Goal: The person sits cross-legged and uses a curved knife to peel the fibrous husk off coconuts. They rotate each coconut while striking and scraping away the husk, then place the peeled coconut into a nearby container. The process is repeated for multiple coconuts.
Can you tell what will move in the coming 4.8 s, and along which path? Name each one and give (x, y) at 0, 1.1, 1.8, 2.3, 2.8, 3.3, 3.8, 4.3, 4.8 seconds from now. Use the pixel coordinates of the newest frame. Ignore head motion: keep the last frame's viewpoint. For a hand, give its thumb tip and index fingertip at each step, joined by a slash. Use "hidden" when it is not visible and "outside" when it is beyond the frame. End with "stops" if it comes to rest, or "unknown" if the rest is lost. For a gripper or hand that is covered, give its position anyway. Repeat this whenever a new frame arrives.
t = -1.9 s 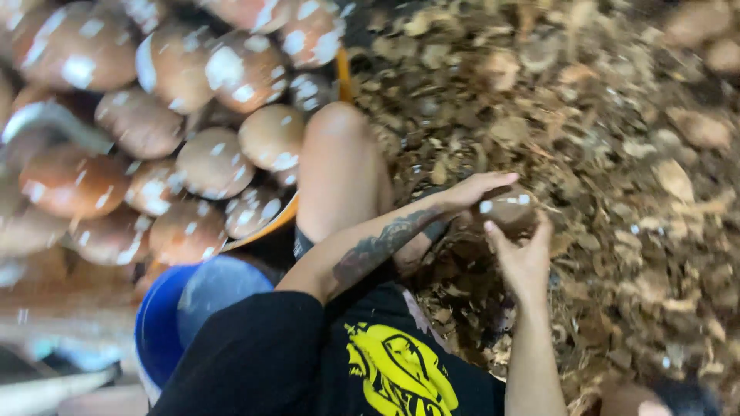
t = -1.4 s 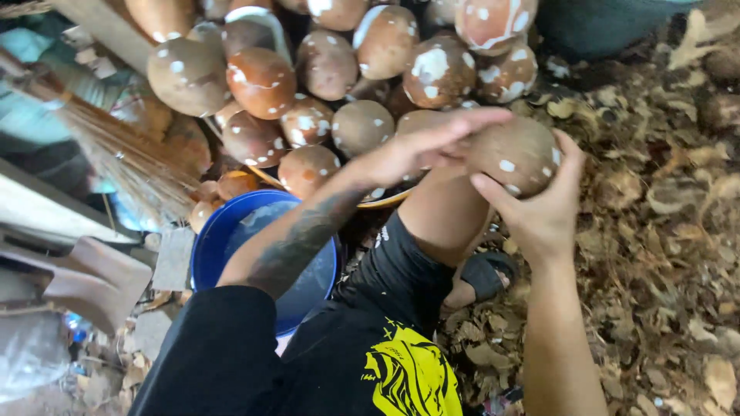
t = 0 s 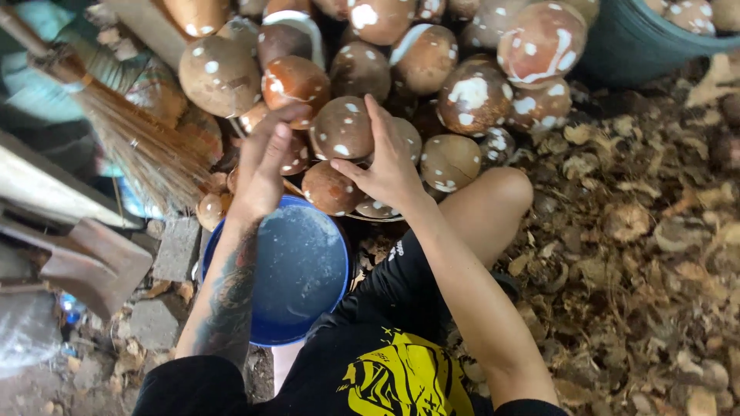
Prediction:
brown fibrous coconut: hidden hidden outside outside outside (528, 366) (535, 334) (525, 335) (521, 342)
curved knife: hidden (472, 399) (472, 399) (472, 399) (472, 399) (472, 399) (496, 395) outside outside
left hand: (281, 123)/(308, 99) (559, 296)/(571, 281) (537, 275)/(548, 258) (544, 277)/(552, 261) (606, 373)/(626, 368) (567, 352)/(553, 362) (559, 310)/(552, 314) (544, 311)/(539, 319) (537, 315)/(534, 322)
right hand: (332, 165)/(367, 95) outside outside/(610, 409) outside outside outside/(557, 411) (464, 403)/outside outside outside

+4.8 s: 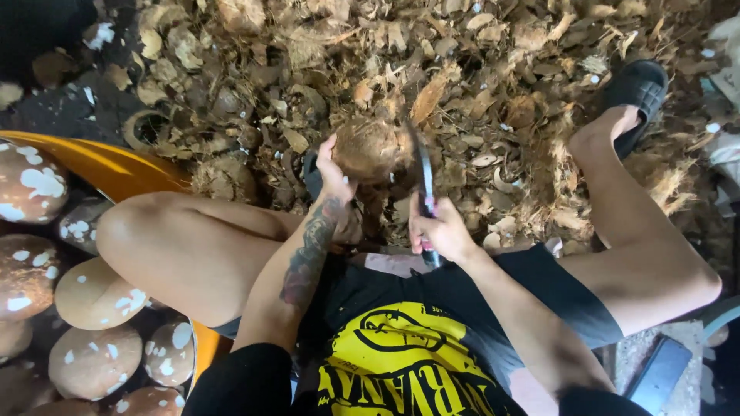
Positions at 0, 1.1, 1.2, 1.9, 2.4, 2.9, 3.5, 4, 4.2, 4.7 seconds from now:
brown fibrous coconut: (365, 148) (369, 144) (374, 146) (397, 172) (393, 174) (372, 153) (404, 190) hidden hidden hidden
curved knife: (424, 185) (446, 158) hidden hidden hidden (440, 162) stops
clump of coconut husk fibers: hidden hidden hidden hidden hidden hidden (492, 147) outside outside (662, 194)
left hand: (333, 134)/(347, 131) (328, 132)/(352, 122) (339, 133)/(366, 122) (402, 189)/(410, 134) (385, 180)/(414, 125) (367, 148)/(363, 122) (418, 203)/(395, 157) outside outside (710, 166)/(730, 154)
right hand: (411, 229)/(414, 238) (420, 164)/(441, 175) (453, 134)/(438, 123) (491, 103)/(448, 158) (465, 77)/(437, 143) (679, 61)/(625, 95) (479, 140)/(491, 141) outside outside (715, 222)/(706, 230)

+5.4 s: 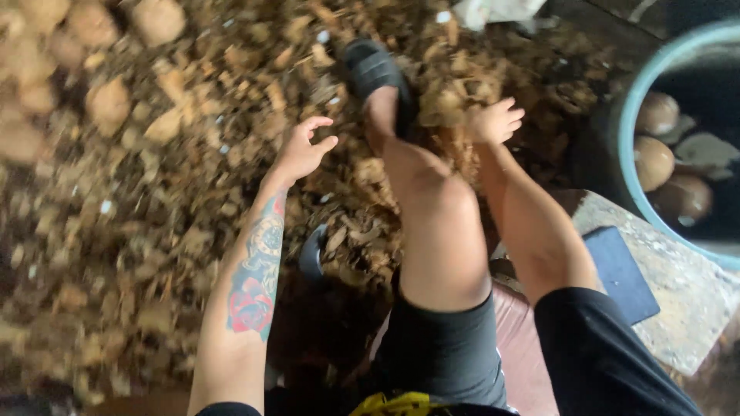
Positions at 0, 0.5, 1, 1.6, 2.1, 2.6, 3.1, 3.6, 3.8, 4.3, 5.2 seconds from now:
brown fibrous coconut: hidden (270, 361) (263, 362) (184, 408) (187, 393) (218, 382) (205, 387) (216, 380) (235, 364) (203, 395) (225, 376)
curved knife: (313, 260) (313, 260) (311, 275) (288, 276) (217, 387) (269, 396) (295, 377) (271, 377) (241, 410) (280, 366) (262, 408)
left hand: (337, 138)/(332, 122) (201, 310)/(206, 310) (271, 353)/(242, 348) outside/(173, 378) (150, 414)/(183, 369) (184, 388)/(205, 362) (166, 401)/(198, 361) (173, 392)/(213, 365) (191, 377)/(223, 348) outside/(188, 368) (175, 391)/(214, 368)
right hand: (489, 112)/(510, 102) (240, 149)/(237, 149) (318, 306)/(327, 289) (279, 303)/(287, 292) outside outside (305, 403)/(311, 408) (306, 401)/(314, 408) outside (305, 398)/(312, 409) outside

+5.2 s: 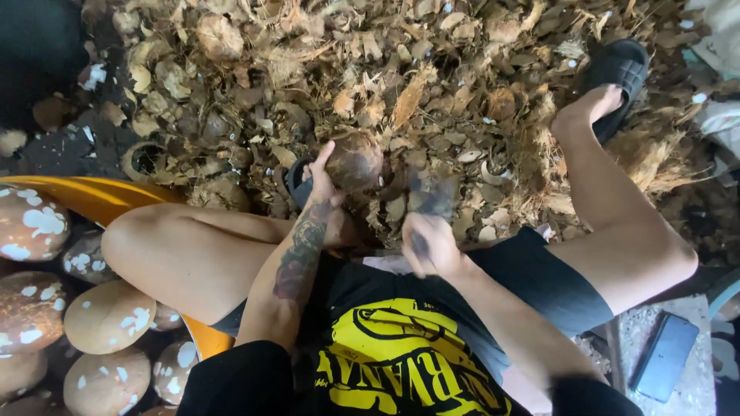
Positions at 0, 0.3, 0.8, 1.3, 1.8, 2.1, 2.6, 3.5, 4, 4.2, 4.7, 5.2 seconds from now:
brown fibrous coconut: (354, 162) (356, 166) (352, 155) (345, 159) (353, 168) (350, 162) (342, 157) (353, 165) (350, 162) (343, 149) (345, 160) (343, 148)
curved knife: (428, 202) (400, 199) (410, 203) (412, 198) (505, 283) (404, 194) (414, 205) (484, 237) (518, 295) (413, 218) (389, 199) (410, 161)
left hand: (335, 131)/(326, 150) (339, 143)/(312, 163) (320, 129)/(355, 130) (316, 135)/(337, 138) (331, 140)/(308, 164) (321, 135)/(329, 151) (299, 132)/(343, 125) (334, 141)/(334, 149) (323, 144)/(336, 150) (309, 123)/(335, 129) (318, 135)/(344, 141) (307, 129)/(336, 124)
right hand: (400, 230)/(394, 233) (396, 255)/(405, 264) (408, 243)/(409, 249) (395, 245)/(401, 239) (416, 237)/(424, 248) (415, 237)/(420, 252) (412, 242)/(412, 253) (403, 229)/(401, 238) (413, 243)/(416, 252) (407, 245)/(406, 243) (405, 233)/(410, 245) (377, 219)/(385, 218)

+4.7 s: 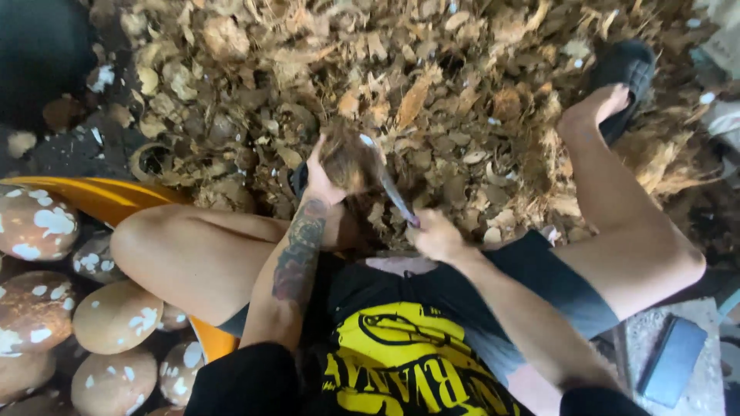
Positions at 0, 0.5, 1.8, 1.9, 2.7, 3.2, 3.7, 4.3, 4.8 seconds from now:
curved knife: (395, 198) (418, 160) (548, 226) (496, 244) (406, 193) (416, 205) (393, 194) (398, 195) (477, 223)
left hand: (325, 134)/(350, 141) (314, 128)/(343, 124) (322, 141)/(347, 144) (322, 144)/(343, 150) (295, 158)/(311, 139) (311, 131)/(342, 129) (321, 134)/(342, 135) (322, 139)/(344, 140) (341, 149)/(342, 151)
right hand: (412, 232)/(417, 245) (385, 218)/(393, 217) (428, 223)/(437, 235) (410, 224)/(411, 227) (411, 241)/(419, 250) (406, 230)/(405, 239) (398, 230)/(406, 232) (411, 232)/(414, 234) (424, 223)/(430, 227)

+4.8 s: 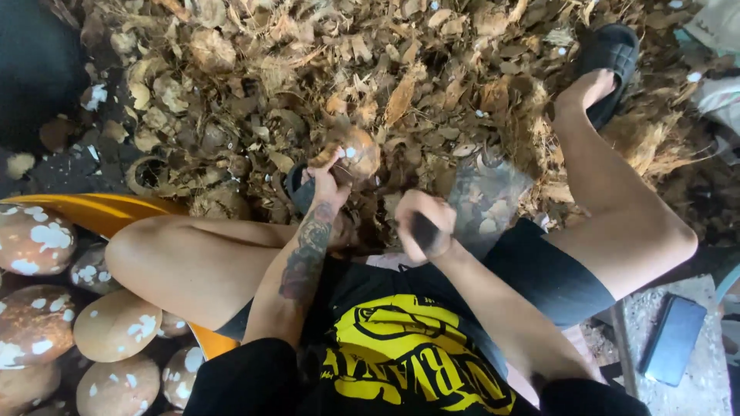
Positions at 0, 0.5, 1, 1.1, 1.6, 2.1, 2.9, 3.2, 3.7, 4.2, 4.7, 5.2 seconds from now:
brown fibrous coconut: (351, 155) (350, 163) (350, 155) (351, 159) (343, 153) (350, 155) (345, 155) (325, 154) (339, 147) (342, 151) (339, 157) (346, 162)
curved knife: (474, 214) (518, 234) (503, 181) (511, 271) (536, 210) (407, 177) (492, 251) (417, 173) (407, 196) (404, 207) (389, 190) (474, 288)
left hand: (335, 150)/(337, 152) (331, 140)/(343, 156) (334, 130)/(339, 145) (331, 141)/(341, 149) (317, 132)/(335, 142) (342, 127)/(322, 161) (323, 141)/(334, 148) (290, 136)/(316, 130) (302, 130)/(329, 122) (314, 136)/(333, 127) (311, 134)/(338, 134) (322, 138)/(344, 150)
right hand: (421, 217)/(428, 221) (409, 216)/(419, 224) (414, 213)/(419, 214) (407, 225)/(414, 231) (413, 218)/(421, 229) (416, 228)/(427, 230) (384, 226)/(385, 232) (414, 218)/(413, 236) (402, 224)/(406, 235) (398, 234)/(396, 237) (399, 227)/(403, 227) (391, 239)/(402, 223)

